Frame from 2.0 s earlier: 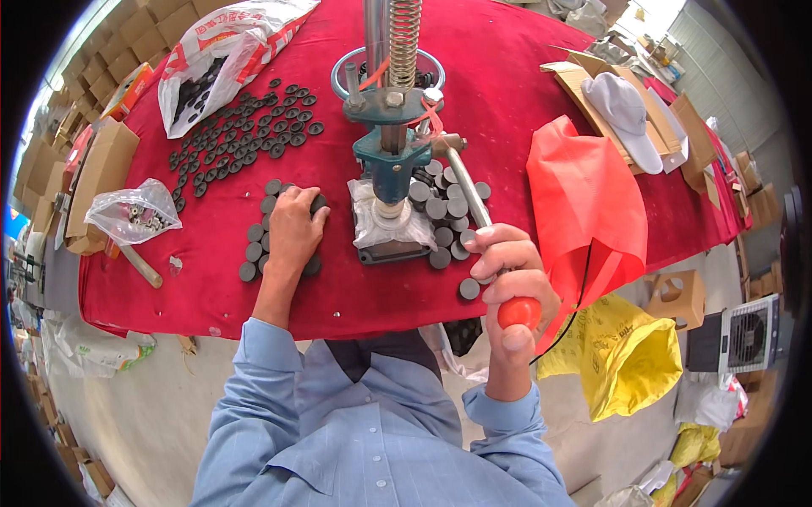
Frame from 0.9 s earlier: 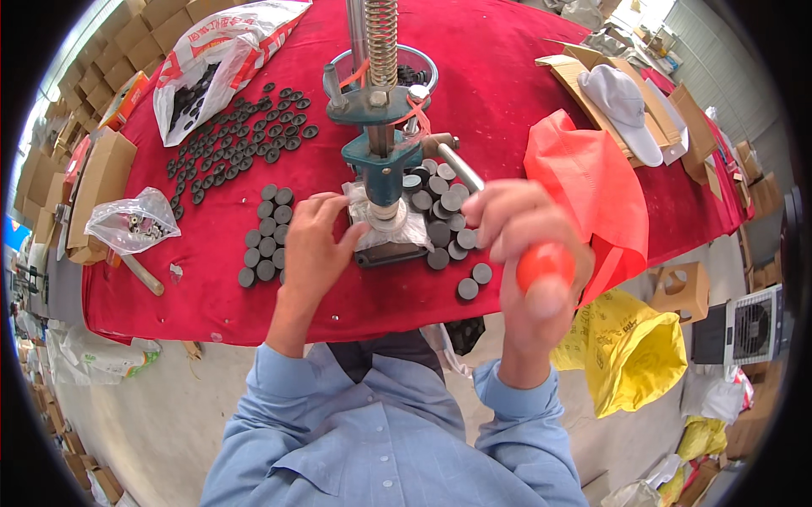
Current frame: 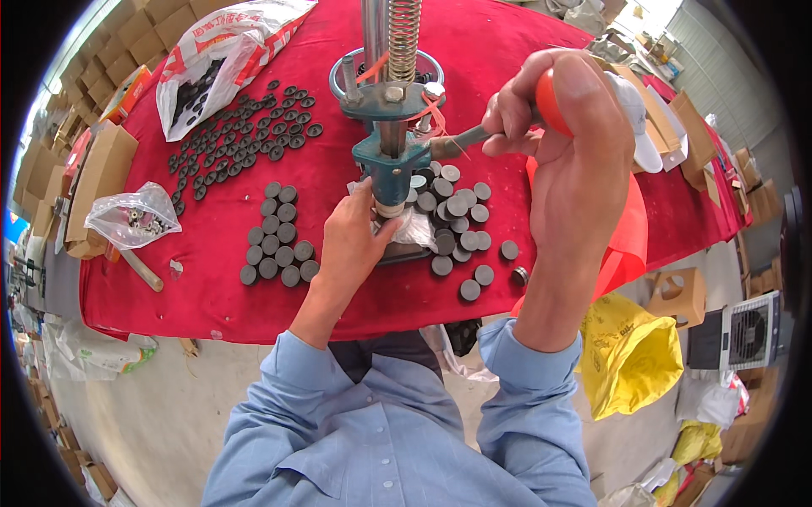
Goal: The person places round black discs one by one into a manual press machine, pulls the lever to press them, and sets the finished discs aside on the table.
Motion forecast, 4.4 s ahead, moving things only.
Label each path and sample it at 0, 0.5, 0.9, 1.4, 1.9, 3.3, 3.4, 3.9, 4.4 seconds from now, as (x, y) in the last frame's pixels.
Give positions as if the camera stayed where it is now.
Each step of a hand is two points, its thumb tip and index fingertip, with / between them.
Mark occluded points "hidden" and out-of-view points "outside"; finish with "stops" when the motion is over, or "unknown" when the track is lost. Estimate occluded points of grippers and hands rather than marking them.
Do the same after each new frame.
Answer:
press lever with red knob: (558, 100) (515, 321) (518, 318) (565, 207) (555, 94) (568, 209) (563, 155) (548, 277) (536, 295)
round black disc: (310, 270) (310, 270) (311, 284) (324, 283) (381, 220) hidden hidden hidden hidden
round black disc: (303, 251) (303, 251) (303, 251) (303, 251) (303, 251) (368, 226) (371, 223) stops
left hand: (395, 224)/(376, 177) (334, 267)/(320, 242) (316, 295)/(314, 267) (327, 294)/(328, 265) (397, 224)/(377, 178) (379, 239)/(355, 185) (384, 235)/(360, 182) (392, 229)/(364, 182) (393, 223)/(374, 177)
right hand: (574, 65)/(516, 85) (512, 344)/(493, 301) (509, 334)/(494, 294) (554, 206)/(520, 185) (554, 56)/(515, 97) (568, 213)/(522, 193) (567, 143)/(522, 147) (549, 301)/(512, 252) (538, 320)/(504, 269)

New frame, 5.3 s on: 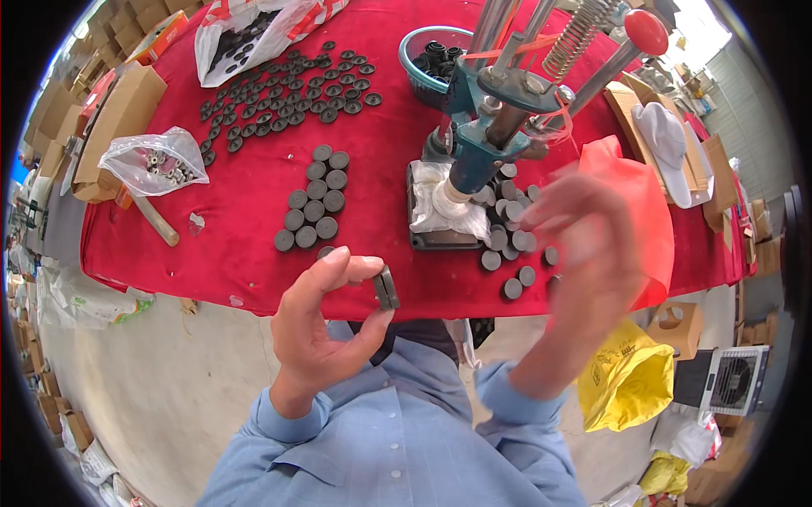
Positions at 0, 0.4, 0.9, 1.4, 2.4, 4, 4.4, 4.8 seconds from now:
press lever with red knob: (646, 33) (646, 33) (646, 33) (646, 33) (646, 33) (653, 90) (581, 324) (600, 309)
round black disc: (386, 288) (414, 292) (422, 321) (426, 314) (412, 313) hidden hidden hidden
round black disc: (326, 253) (326, 253) (326, 253) (326, 253) (326, 253) (427, 211) hidden hidden
round black disc: (284, 240) (284, 240) (284, 240) (284, 240) (284, 240) (284, 240) (302, 242) (325, 245)
left hand: (384, 306)/(342, 250) (393, 309)/(376, 264) (411, 342)/(412, 294) (406, 338)/(414, 299) (405, 325)/(391, 302) (451, 212)/(436, 172) (338, 225)/(314, 199) (343, 229)/(303, 194)
right hand: (560, 222)/(565, 170) (400, 325)/(407, 265) (402, 334)/(429, 298) (418, 324)/(431, 288) (412, 327)/(424, 301) (696, 98)/(659, 53) (590, 351)/(582, 320) (617, 324)/(603, 290)

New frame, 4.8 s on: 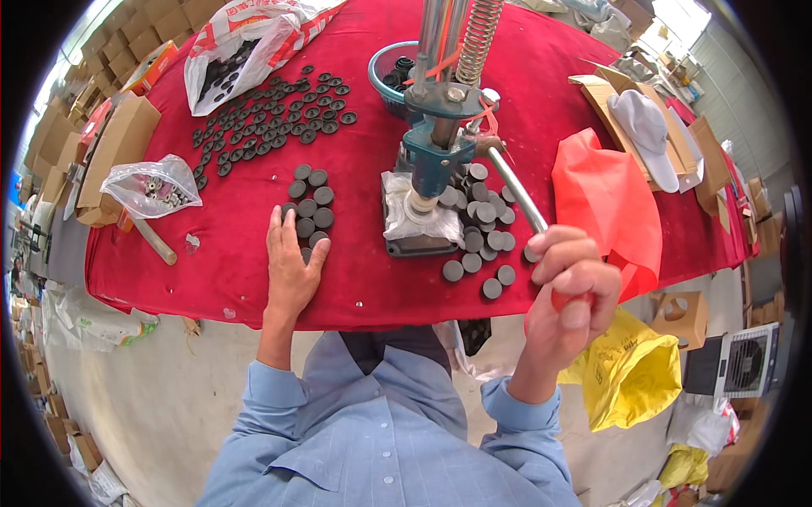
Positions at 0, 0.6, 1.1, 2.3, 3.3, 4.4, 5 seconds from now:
press lever with red knob: (571, 299) (616, 177) (612, 176) (543, 320) (597, 93) (593, 253) (604, 113)
round black disc: (291, 247) (291, 247) (372, 245) hidden hidden hidden hidden
round black disc: (318, 240) (368, 219) (368, 219) (369, 218) (407, 213) hidden hidden
round black disc: (304, 227) (352, 225) stops
round black disc: (288, 209) (330, 218) stops
round black disc: (310, 255) (339, 258) hidden hidden (339, 260) stops
left hand: (328, 242)/(290, 211) (365, 259)/(338, 222) (374, 259)/(357, 237) (375, 242)/(380, 217) (424, 216)/(410, 179) (389, 205)/(395, 197) (403, 190)/(406, 190)
right hand: (578, 309)/(565, 277) (639, 160)/(597, 138) (642, 158)/(592, 129) (546, 336)/(538, 305) (629, 79)/(573, 73) (605, 260)/(577, 217) (634, 80)/(573, 81)

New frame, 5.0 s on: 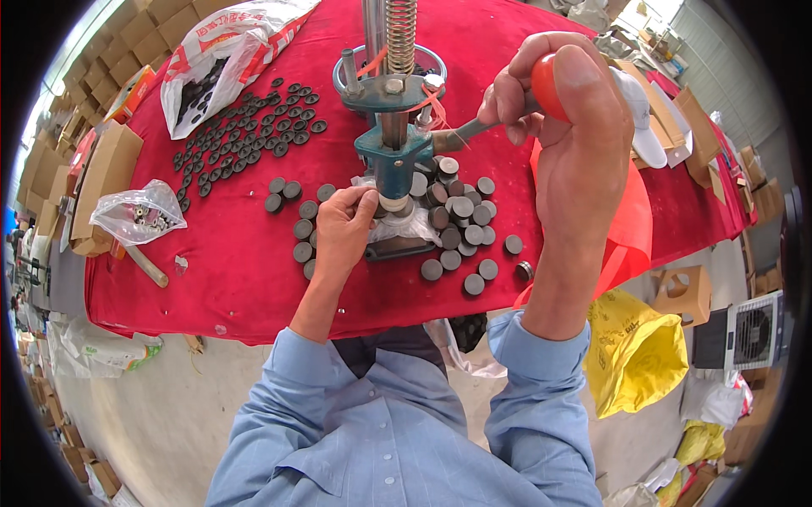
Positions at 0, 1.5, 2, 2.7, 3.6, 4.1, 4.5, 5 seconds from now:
press lever with red knob: (556, 86) (524, 309) (571, 142) (517, 315) (563, 120) (520, 310) (569, 168) (571, 178)
round black disc: (326, 193) (331, 196) (383, 213) hidden hidden hidden hidden hidden
round black disc: (308, 210) (308, 210) (308, 210) (308, 210) (384, 212) hidden hidden hidden
round black disc: (322, 235) (322, 235) (322, 235) (322, 235) (322, 235) (317, 239) (371, 217) hidden
left hand: (374, 193)/(378, 193) (339, 204)/(337, 189) (400, 219)/(376, 180) (314, 219)/(306, 203) (405, 219)/(384, 184) (333, 254)/(332, 230) (386, 225)/(353, 179) (401, 216)/(374, 178)
right hand: (575, 41)/(513, 57) (531, 336)/(505, 284) (603, 132)/(526, 121) (520, 342)/(494, 293) (579, 92)/(521, 114) (521, 335)/(495, 287) (578, 157)/(520, 155) (577, 167)/(518, 161)

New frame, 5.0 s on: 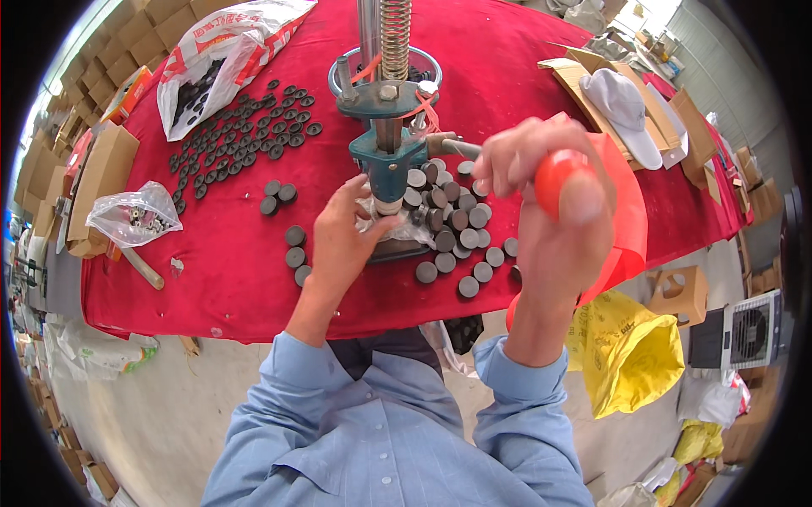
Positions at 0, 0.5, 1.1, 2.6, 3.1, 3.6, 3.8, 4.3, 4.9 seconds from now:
press lever with red knob: (563, 183) (515, 310) (560, 131) (521, 305) (524, 308) (522, 305) (535, 304) (523, 311) (549, 271)
round black disc: (294, 236) (298, 235) (378, 220) hidden hidden hidden hidden hidden hidden
round black disc: (303, 275) (303, 275) (303, 275) (303, 275) (303, 275) (303, 275) (303, 275) (303, 275) (321, 241)
left hand: (395, 219)/(367, 181) (308, 240)/(300, 219) (395, 222)/(374, 182) (415, 215)/(392, 176) (416, 212)/(393, 174) (413, 211)/(390, 173) (416, 217)/(394, 176) (292, 287)/(273, 274) (357, 247)/(333, 219)
right hand: (569, 172)/(510, 165) (520, 340)/(488, 290) (572, 108)/(514, 132) (532, 325)/(501, 278) (538, 331)/(504, 277) (536, 329)/(501, 278) (547, 322)/(513, 271) (523, 345)/(501, 293) (557, 298)/(508, 247)

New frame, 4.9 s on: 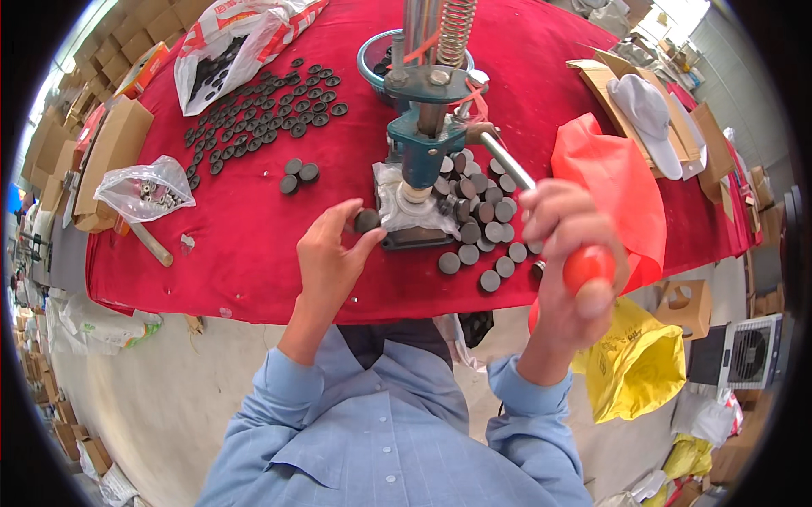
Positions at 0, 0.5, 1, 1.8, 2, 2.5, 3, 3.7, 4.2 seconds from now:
press lever with red knob: (590, 270) (613, 134) (540, 317) (611, 176) (607, 222) (541, 312) (539, 312) (612, 199) (546, 308)
round black disc: (315, 241) (315, 241) (320, 239) (402, 202) hidden hidden hidden hidden hidden
round black disc: (367, 222) (405, 202) hidden hidden hidden hidden hidden hidden hidden
round black disc: (308, 172) (308, 172) (308, 172) (308, 172) (308, 172) (309, 172) (322, 186) (405, 204) hidden
left hand: (379, 232)/(358, 203) (430, 207)/(405, 169) (331, 230)/(325, 209) (424, 208)/(400, 167) (429, 206)/(407, 166) (323, 187)/(320, 165) (323, 194)/(321, 171) (423, 208)/(401, 165) (305, 188)/(297, 174)
right hand: (599, 297)/(548, 242) (633, 123)/(559, 133) (541, 344)/(511, 290) (606, 157)/(554, 157) (615, 232)/(554, 199) (551, 337)/(517, 285) (537, 335)/(508, 286) (613, 189)/(554, 180) (547, 335)/(514, 282)

